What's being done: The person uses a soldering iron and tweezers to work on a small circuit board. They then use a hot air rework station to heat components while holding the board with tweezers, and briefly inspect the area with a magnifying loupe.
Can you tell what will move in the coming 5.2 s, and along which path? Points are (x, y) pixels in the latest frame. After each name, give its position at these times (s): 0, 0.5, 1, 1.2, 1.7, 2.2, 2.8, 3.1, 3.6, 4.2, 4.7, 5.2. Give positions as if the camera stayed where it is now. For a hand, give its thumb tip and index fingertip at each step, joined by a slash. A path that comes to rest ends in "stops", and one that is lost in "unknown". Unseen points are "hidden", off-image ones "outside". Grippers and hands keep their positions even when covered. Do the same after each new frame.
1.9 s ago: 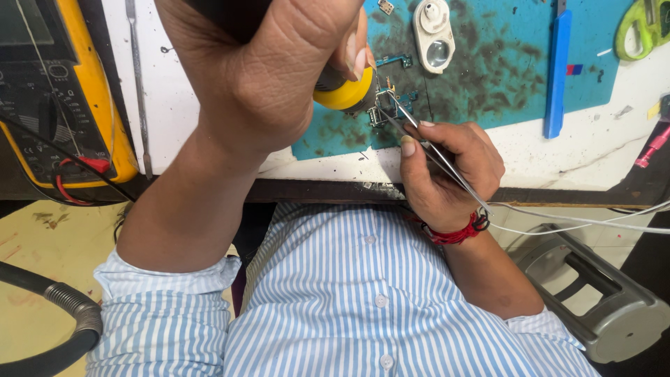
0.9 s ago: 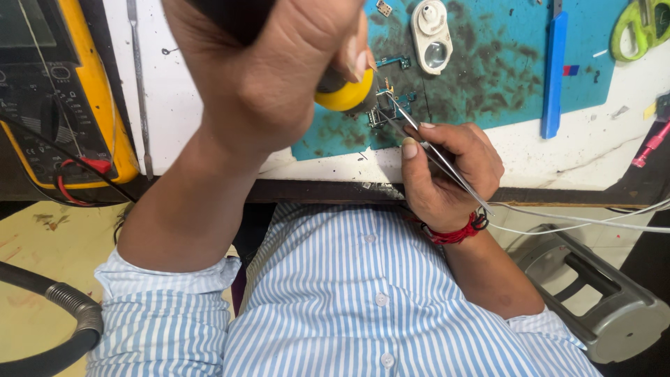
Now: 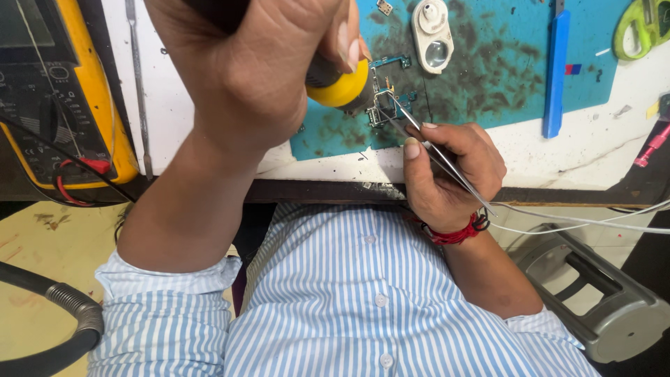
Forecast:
black hot air gun with yellow collar: (338, 88) (339, 92) (336, 72) (186, 145) hidden hidden hidden hidden hidden hidden hidden hidden
metal tweezers: (438, 154) (438, 153) (451, 147) (452, 151) (446, 153) (471, 154) (443, 136) (487, 132) (432, 144) (421, 145) stops
small phone circuit board: (381, 101) (381, 101) (381, 101) (381, 101) (381, 101) (381, 101) (397, 131) (375, 136) (356, 104) (352, 89) (350, 89) hidden
left hand: outside/(347, 27) outside/(336, 38) outside/(296, 18) outside/(66, 140) outside (102, 206)/(147, 162) (369, 179)/(340, 137) (382, 184)/(370, 143) (356, 135)/(340, 118) (361, 139)/(343, 124) (361, 139)/(344, 125) unknown
right hand: (413, 139)/(431, 129) (415, 137)/(432, 128) (426, 131)/(442, 119) (427, 135)/(441, 122) (424, 139)/(438, 126) (450, 139)/(454, 114) (419, 132)/(435, 104) (471, 150)/(502, 103) (412, 135)/(425, 114) (404, 139)/(412, 122) stops

